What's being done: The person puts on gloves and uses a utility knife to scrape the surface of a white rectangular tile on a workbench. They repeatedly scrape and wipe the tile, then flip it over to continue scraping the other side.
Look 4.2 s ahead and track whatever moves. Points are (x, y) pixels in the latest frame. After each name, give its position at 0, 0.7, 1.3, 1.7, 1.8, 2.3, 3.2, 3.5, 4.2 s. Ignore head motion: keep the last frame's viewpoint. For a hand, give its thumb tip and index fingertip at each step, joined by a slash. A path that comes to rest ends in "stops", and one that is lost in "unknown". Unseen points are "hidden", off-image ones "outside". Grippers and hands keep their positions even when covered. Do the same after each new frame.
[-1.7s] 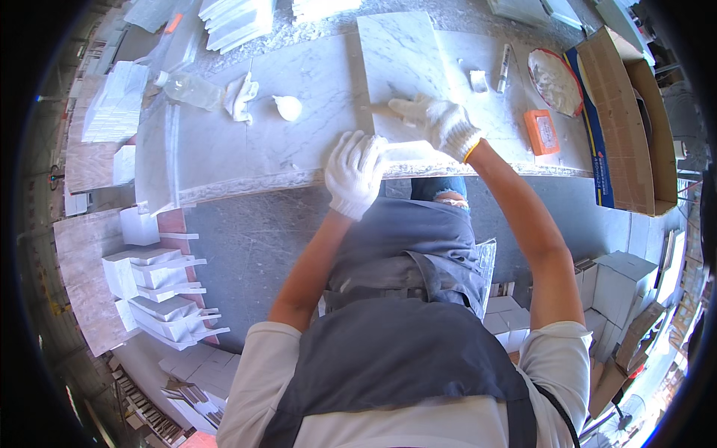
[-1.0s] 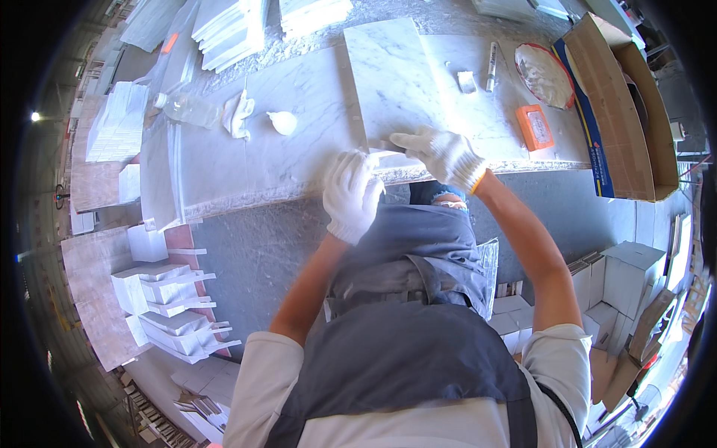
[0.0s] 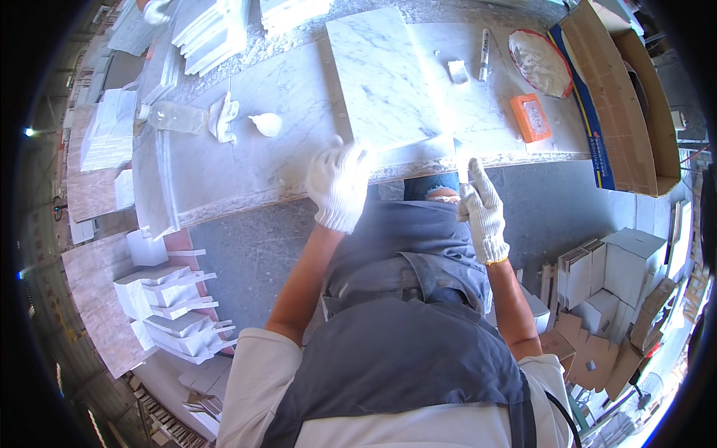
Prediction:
flat steel scraper blade: (462, 161) (448, 175) (482, 190) (493, 193) (494, 190) (466, 181) (467, 187) (462, 182) (470, 178)
small white folded pad: (457, 72) (457, 72) (459, 69) (455, 69) (458, 65) (380, 130) (370, 96) (395, 91) (447, 64)
left hand: (372, 156)/(360, 142) (381, 171)/(378, 147) (464, 104)/(461, 84) (461, 77)/(456, 68) (460, 64)/(456, 56) (353, 130)/(357, 124) (365, 103)/(366, 113) (392, 96)/(375, 91) (441, 79)/(428, 68)
right hand: (464, 186)/(472, 159) (455, 196)/(447, 188) (483, 211)/(478, 204) (495, 212)/(486, 208) (495, 211)/(488, 205) (472, 203)/(464, 198) (471, 207)/(464, 202) (469, 208)/(459, 202) (474, 199)/(467, 191)

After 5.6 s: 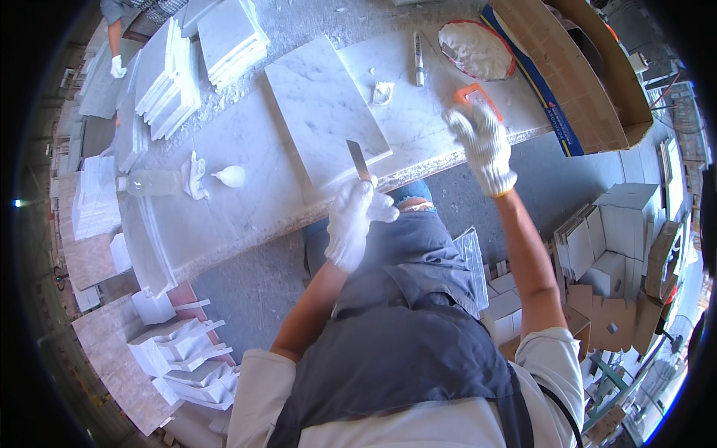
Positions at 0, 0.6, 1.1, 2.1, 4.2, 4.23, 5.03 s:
flat steel scraper blade: (358, 161) (398, 188) (418, 157) (413, 164) (419, 154) (419, 152) (422, 141)
second flat steel blade: hidden hidden (436, 165) (425, 148) (414, 163) (416, 159) (427, 143)
left hand: (366, 185)/(375, 185) (394, 213)/(397, 207) (412, 180)/(412, 175) (413, 171)/(413, 169) (416, 172)/(416, 171) (417, 172)/(417, 170) (399, 161)/(400, 157)
right hand: (449, 117)/(453, 110) (459, 48)/(460, 40) (456, 160)/(452, 148) (436, 168)/(434, 149) (435, 173)/(432, 157) (435, 175)/(432, 159) (438, 160)/(438, 145)

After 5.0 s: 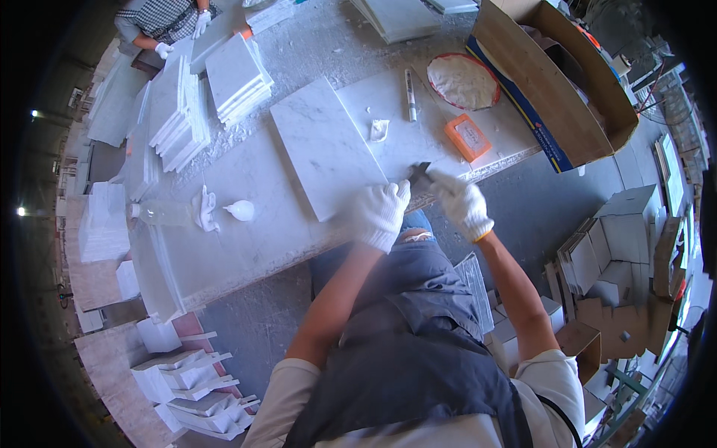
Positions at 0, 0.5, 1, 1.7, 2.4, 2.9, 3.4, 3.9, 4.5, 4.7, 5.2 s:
grey-veined white marble tile: (327, 148) (327, 148) (327, 148) (327, 148) (327, 148) (327, 148) (327, 148) (327, 146) (319, 145) (316, 143) (249, 116)
second flat steel blade: (423, 175) (417, 182) (445, 160) (484, 101) (498, 101) stops
left hand: (397, 194)/(398, 190) (400, 190)/(396, 191) (416, 172)/(411, 163) (441, 93)/(441, 95) (406, 262)/(408, 226) (332, 219)/(322, 206) (322, 231)/(318, 221) (326, 207)/(316, 200) (311, 178)/(318, 175) (305, 169)/(315, 161) (234, 176)/(224, 147)
right hand: (434, 191)/(433, 176) (432, 198)/(429, 182) (459, 175)/(461, 157) (489, 99)/(489, 99) (414, 196)/(416, 169) (340, 212)/(335, 173) (361, 172)/(366, 138) (383, 185)/(385, 162) (371, 202)/(372, 180) (367, 198)/(371, 176) (331, 150)/(329, 128)

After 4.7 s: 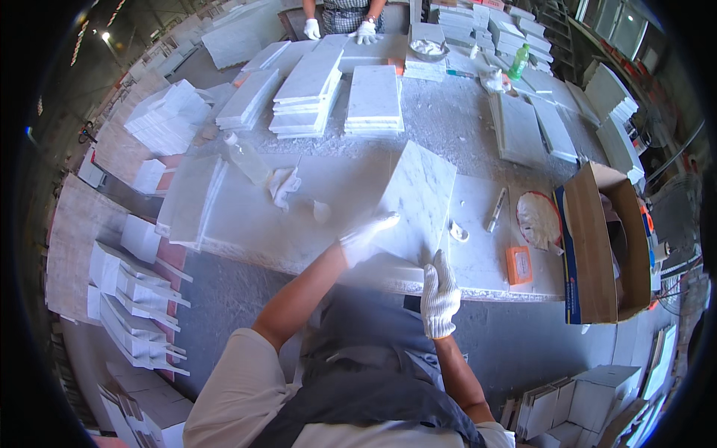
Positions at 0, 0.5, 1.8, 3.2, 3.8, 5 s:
grey-veined white marble tile: (417, 204) (378, 146) (258, 73) hidden hidden hidden
small white folded pad: (458, 233) (458, 233) (458, 233) (501, 241) stops
left hand: (395, 217)/(404, 216) (338, 182)/(344, 154) (268, 60)/(260, 66) (422, 193)/(422, 171) (470, 243)/(475, 219) (422, 205)/(420, 185)
right hand: (430, 269)/(440, 254) (418, 215)/(426, 197) (407, 214)/(413, 199) (463, 245)/(468, 232) stops

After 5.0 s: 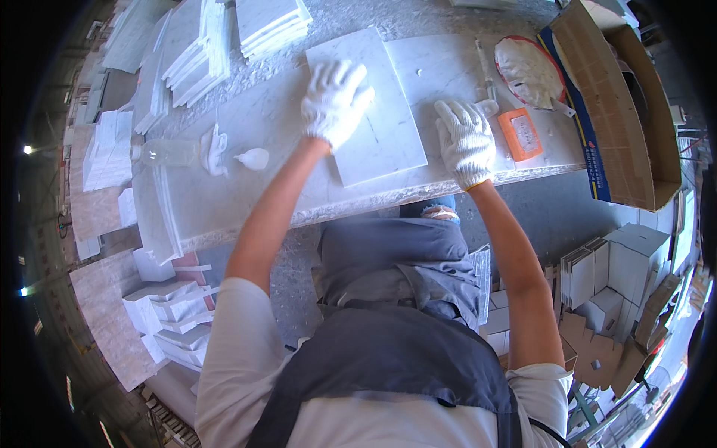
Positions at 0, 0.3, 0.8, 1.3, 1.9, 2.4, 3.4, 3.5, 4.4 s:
pale white marble tile: (367, 110) (367, 110) (370, 112) (375, 137) stops
left hand: (369, 94)/(358, 71) (368, 42)/(351, 28) (366, 42)/(352, 30) (384, 71)/(371, 57) (405, 257)/(410, 239) (300, 220)/(307, 215) (361, 220)/(360, 210) stops
right hand: (442, 122)/(441, 105) (442, 122)/(441, 106) (443, 123)/(441, 106) (443, 122)/(440, 105) (393, 167)/(392, 141) (381, 269)/(379, 253) (531, 93)/(531, 81) (540, 99)/(540, 86) (533, 100)/(531, 94)

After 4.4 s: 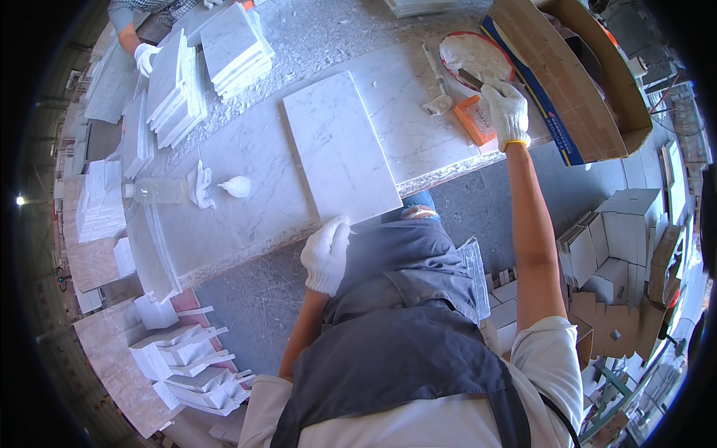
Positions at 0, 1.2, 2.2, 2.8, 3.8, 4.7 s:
flat steel scraper blade: (472, 80) (352, 141) (407, 183) (361, 149) (336, 140) (337, 138)
small white squeeze bottle: (236, 186) (236, 186) (237, 186) (271, 172) stops
left hand: (345, 228)/(342, 220) (351, 227)/(349, 219) (256, 177)/(230, 179) (289, 165)/(273, 164) stops
right hand: (484, 87)/(483, 82) (367, 146)/(368, 138) (408, 211)/(397, 204) (368, 158)/(366, 138) (348, 151)/(340, 137) (348, 150)/(335, 136)

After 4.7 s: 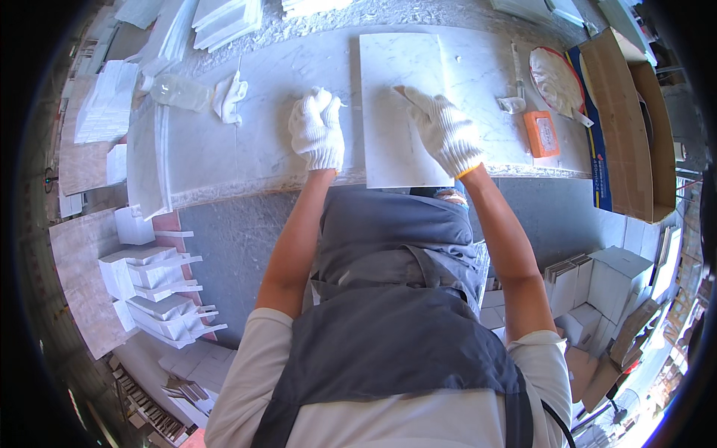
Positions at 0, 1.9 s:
flat steel scraper blade: (407, 95) (392, 142)
small white squeeze bottle: (320, 100) (334, 92)
left hand: (337, 101)/(323, 94) (342, 96)/(345, 85)
right hand: (415, 111)/(405, 92) (397, 167)/(395, 144)

